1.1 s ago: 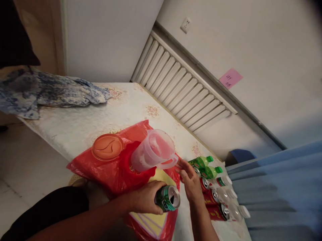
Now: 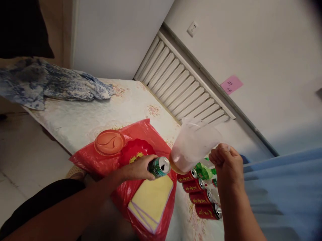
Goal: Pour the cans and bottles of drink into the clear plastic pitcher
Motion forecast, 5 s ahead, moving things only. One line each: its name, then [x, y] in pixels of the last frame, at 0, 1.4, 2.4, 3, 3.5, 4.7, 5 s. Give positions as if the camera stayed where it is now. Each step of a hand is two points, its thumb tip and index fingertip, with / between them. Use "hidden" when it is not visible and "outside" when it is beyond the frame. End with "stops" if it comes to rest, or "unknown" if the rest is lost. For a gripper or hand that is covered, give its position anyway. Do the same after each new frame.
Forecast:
green drink can: [158, 167] [153, 155] stops
clear plastic pitcher: [193, 146] [184, 170] stops
left hand: [153, 179]/[161, 162] [150, 162]/[154, 150] [148, 165]/[155, 153] stops
right hand: [218, 143]/[224, 157] [197, 159]/[195, 159] [193, 156]/[191, 157] [192, 155]/[191, 157] stops

